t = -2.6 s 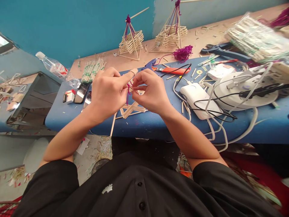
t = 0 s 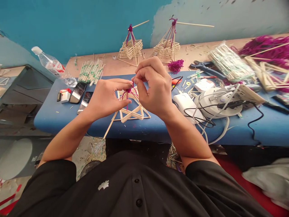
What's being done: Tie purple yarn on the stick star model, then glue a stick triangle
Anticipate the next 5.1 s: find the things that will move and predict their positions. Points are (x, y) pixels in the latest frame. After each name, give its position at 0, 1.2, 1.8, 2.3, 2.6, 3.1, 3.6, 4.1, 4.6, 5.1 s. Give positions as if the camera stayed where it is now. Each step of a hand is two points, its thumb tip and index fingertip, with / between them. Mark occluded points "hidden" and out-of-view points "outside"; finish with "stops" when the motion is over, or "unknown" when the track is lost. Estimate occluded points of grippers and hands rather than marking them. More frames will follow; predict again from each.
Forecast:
wooden stick star model: (131, 107) (128, 109) (128, 108) (125, 108) (125, 108) (126, 108) (126, 108) (127, 109) (128, 108) (132, 108)
left hand: (132, 100)/(135, 93) (127, 90)/(128, 88) (128, 86)/(125, 87) (132, 84)/(127, 88) (135, 86)/(128, 89) (130, 88)/(129, 90) (130, 90)/(130, 90) (125, 90)/(128, 92) (127, 92)/(130, 94) (133, 90)/(132, 94)
right hand: (138, 77)/(135, 84) (147, 80)/(144, 77) (135, 87)/(134, 90) (128, 84)/(130, 85) (126, 84)/(122, 86) (131, 85)/(133, 72) (132, 87)/(132, 82) (132, 90)/(129, 91) (126, 91)/(131, 88) (128, 91)/(133, 87)

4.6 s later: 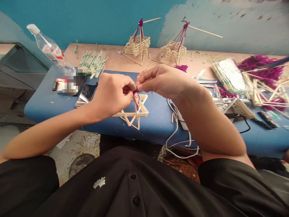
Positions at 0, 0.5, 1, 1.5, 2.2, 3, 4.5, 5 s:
wooden stick star model: (132, 109) (137, 109) (136, 108) (137, 107) (137, 103) (133, 103) (137, 110) (137, 110)
purple yarn strand: (136, 93) (139, 91) (140, 91) (139, 93) (139, 89) (137, 90) (141, 97) (140, 97)
left hand: (134, 92)/(136, 95) (140, 91)/(139, 95) (136, 90)/(134, 91) (134, 94)/(132, 94) (135, 90)/(127, 93) (136, 89)/(129, 95) (145, 96)/(141, 77) (147, 96)/(137, 79)
right hand: (133, 91)/(138, 88) (135, 91)/(140, 88) (135, 88)/(143, 85) (137, 86)/(148, 87) (143, 81)/(145, 84) (142, 87)/(144, 88) (151, 89)/(148, 94) (143, 93)/(154, 87)

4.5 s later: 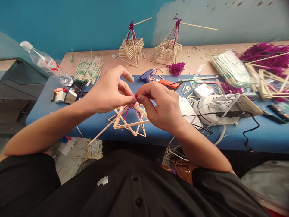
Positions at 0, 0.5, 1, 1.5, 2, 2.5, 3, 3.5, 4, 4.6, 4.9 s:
left hand: (137, 102)/(132, 83) (139, 102)/(127, 86) (135, 104)/(127, 88) (135, 105)/(127, 88) (134, 106)/(121, 82) (133, 105)/(126, 95) (136, 104)/(128, 92) (135, 105)/(129, 92) (135, 105)/(135, 96) (121, 103)/(128, 105) (131, 105)/(129, 106)
right hand: (142, 95)/(140, 100) (135, 100)/(144, 93) (137, 100)/(135, 98) (133, 101)/(132, 100) (139, 98)/(134, 103) (130, 102)/(139, 106) (140, 98)/(136, 101) (137, 100)/(133, 101) (137, 100)/(134, 101) (149, 98)/(144, 101) (145, 100)/(146, 103)

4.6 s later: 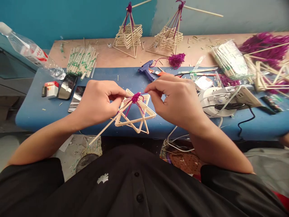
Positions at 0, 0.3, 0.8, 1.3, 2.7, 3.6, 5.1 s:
purple yarn strand: (135, 98) (138, 100) (140, 95) (139, 96) (144, 96) stops
left hand: (121, 97)/(129, 99) (134, 99)/(130, 101) (138, 91)/(132, 98) (139, 91)/(134, 98) (146, 103)/(136, 78) (142, 102)/(134, 81) (136, 100)/(141, 85)
right hand: (152, 91)/(146, 95) (148, 93)/(149, 96) (152, 84)/(152, 92) (150, 86)/(153, 94) (146, 97)/(147, 101) (145, 101)/(141, 100) (136, 106)/(147, 97)

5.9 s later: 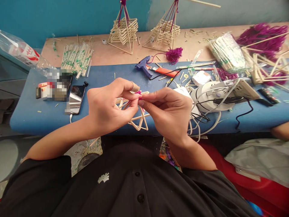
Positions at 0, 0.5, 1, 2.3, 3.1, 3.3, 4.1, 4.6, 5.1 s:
wooden stick star model: (136, 114) (135, 113) (133, 108) (137, 106) (136, 108) (136, 106) (132, 106) (129, 108) (132, 106)
left hand: (133, 99)/(136, 94) (132, 96)/(131, 84) (119, 96)/(124, 77) (128, 104)/(129, 107) (145, 124)/(142, 105) (143, 133)/(138, 109) (132, 136)/(134, 140) (127, 106)/(119, 97) (129, 97)/(120, 84)
right hand: (136, 101)/(143, 100) (139, 100)/(144, 98) (145, 95)/(148, 90) (147, 96)/(151, 93) (145, 98)/(151, 95) (146, 93)/(150, 88) (150, 94)/(148, 91) (142, 104)/(143, 103) (142, 106)/(143, 108)

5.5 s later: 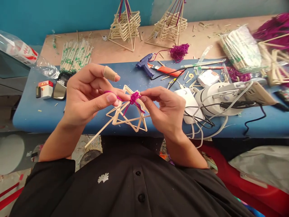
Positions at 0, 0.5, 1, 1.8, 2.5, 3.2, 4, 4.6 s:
wooden stick star model: (130, 112) (134, 113) (136, 117) (131, 119) (132, 119) (130, 121) (130, 117) (132, 114)
purple yarn strand: (134, 98) (135, 98) (136, 98) (138, 99) (143, 97) (139, 93) (135, 99) (136, 96)
left hand: (121, 97)/(116, 81) (137, 98)/(125, 58) (146, 90)/(142, 84) (144, 93)/(146, 92) (144, 104)/(157, 69) (138, 107)/(142, 48) (132, 100)/(139, 66) (137, 95)/(138, 62)
right hand: (142, 98)/(139, 97) (149, 97)/(152, 102) (139, 110)/(143, 109) (142, 106)/(143, 108) (146, 97)/(152, 92) (143, 96)/(138, 96) (136, 102)/(135, 103) (136, 91)/(138, 95)

